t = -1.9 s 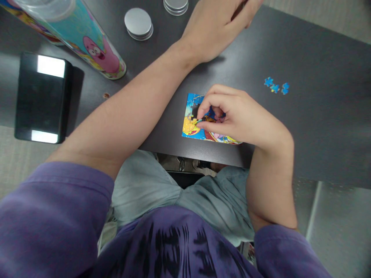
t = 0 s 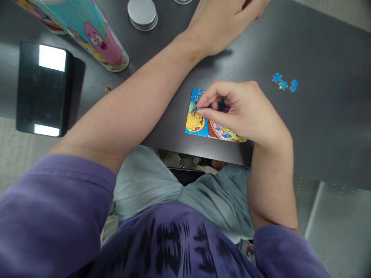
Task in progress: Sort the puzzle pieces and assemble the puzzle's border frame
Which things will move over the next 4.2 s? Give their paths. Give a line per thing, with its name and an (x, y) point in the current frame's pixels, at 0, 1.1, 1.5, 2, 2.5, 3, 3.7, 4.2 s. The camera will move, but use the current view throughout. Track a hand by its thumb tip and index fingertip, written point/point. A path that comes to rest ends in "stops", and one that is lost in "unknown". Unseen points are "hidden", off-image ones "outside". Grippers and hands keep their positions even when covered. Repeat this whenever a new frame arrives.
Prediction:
blue puzzle piece with yellow tip: (283, 85) (283, 85) (282, 86) (280, 82) (202, 99) (201, 99) (200, 101) (199, 103)
right hand: (199, 113)/(199, 114) (322, 71)/(323, 70) (276, 92)/(281, 88) (263, 93)/(279, 86) (204, 105)/(202, 104) (204, 103)/(202, 103) (200, 106)/(204, 104) (204, 107)/(205, 104)

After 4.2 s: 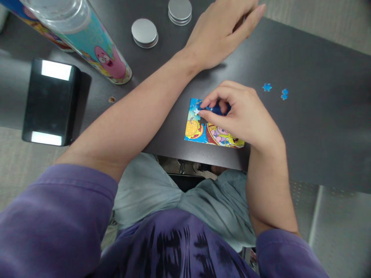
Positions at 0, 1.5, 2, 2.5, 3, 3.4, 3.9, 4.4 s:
left hand: (268, 5)/(241, 38) outside/(239, 45) outside/(256, 30) (192, 114)/(193, 111) (186, 117)/(187, 115) (186, 116)/(187, 116) (187, 116)/(188, 116) (191, 116)/(187, 115)
right hand: (201, 115)/(202, 113) (202, 120)/(192, 114) (203, 106)/(205, 102) (260, 50)/(242, 58) (288, 26)/(240, 57) (284, 26)/(238, 57) (294, 20)/(236, 59) (298, 8)/(231, 63)

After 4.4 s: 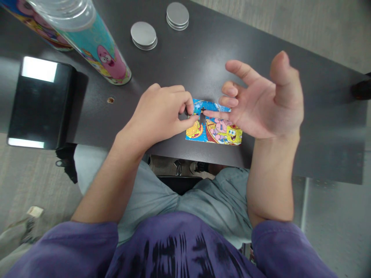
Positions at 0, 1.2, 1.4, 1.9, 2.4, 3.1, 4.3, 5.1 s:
blue puzzle piece: (275, 96) (275, 96) (275, 96) (275, 96) (275, 96) (275, 96) (263, 98) (251, 104)
left hand: (190, 116)/(186, 116) (189, 117)/(192, 109) (189, 117)/(192, 110) (189, 117)/(193, 113) (191, 112)/(192, 110) (191, 109)/(191, 109) (256, 4)/(212, 40) (227, 37)/(213, 47)
right hand: (289, 20)/(230, 65) (197, 119)/(198, 112) (197, 117)/(198, 112) (198, 117)/(200, 114) (201, 123)/(203, 114) (201, 113)/(202, 105) (268, 103)/(268, 98) (254, 110)/(258, 103)

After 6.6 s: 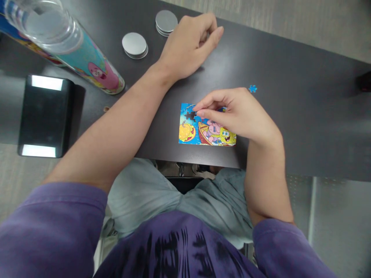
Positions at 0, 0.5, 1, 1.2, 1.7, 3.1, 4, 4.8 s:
blue puzzle piece: (253, 89) (253, 89) (253, 89) (252, 88) (241, 90) (186, 110) (188, 112) hidden
left hand: (220, 31)/(211, 47) (220, 32)/(211, 48) (219, 41)/(208, 51) (218, 42)/(207, 51) (219, 40)/(209, 52) (222, 31)/(217, 42) (222, 32)/(214, 46) (212, 50)/(202, 64)
right hand: (191, 115)/(195, 116) (193, 117)/(192, 112) (253, 90)/(258, 79) (246, 94)/(252, 88) (233, 97)/(242, 92) (186, 113)/(190, 110) (187, 110)/(190, 106) (192, 160)/(200, 126)

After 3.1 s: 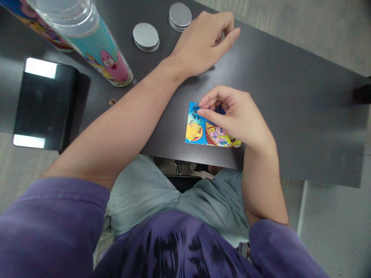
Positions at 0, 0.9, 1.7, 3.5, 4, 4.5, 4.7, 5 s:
assembled SpongeBob puzzle: (213, 127) (213, 127) (214, 126) (323, 87) (328, 88) stops
teal and pink puzzle tube: (94, 44) (94, 44) (94, 44) (94, 44) (94, 44) (111, 43) (148, 54) (195, 83)
pile of loose puzzle pieces: hidden hidden hidden hidden hidden (120, 44) (152, 56) (201, 82)
left hand: (236, 31)/(229, 42) (236, 32)/(226, 46) (227, 50)/(213, 63) unknown
right hand: (195, 112)/(199, 109) (196, 109)/(198, 105) (195, 160)/(207, 126) (318, 103)/(328, 88) (294, 111)/(316, 88) (289, 111)/(313, 84) (287, 112)/(310, 88) (286, 108)/(307, 91)

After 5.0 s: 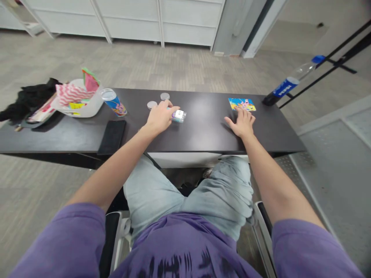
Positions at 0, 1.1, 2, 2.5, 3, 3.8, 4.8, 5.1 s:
teal and pink puzzle tube: (175, 116) (168, 99) (137, 114) (140, 110) (137, 108) stops
pile of loose puzzle pieces: (179, 116) (188, 119) (188, 119) (182, 119) (180, 112) (193, 108) (190, 107) (190, 107)
left hand: (169, 118)/(178, 110) (175, 103)/(174, 102) (153, 119)/(146, 109) (149, 114)/(139, 106) (170, 129)/(159, 111) (199, 112)/(193, 100) (189, 115)/(191, 111) (188, 113)/(190, 113)
right hand: (227, 117)/(235, 108) (226, 117)/(230, 111) (203, 134)/(203, 118) (177, 126)/(180, 111) (181, 101)/(179, 99) (208, 90)/(198, 92) (195, 108)/(194, 107) (194, 106)/(196, 107)

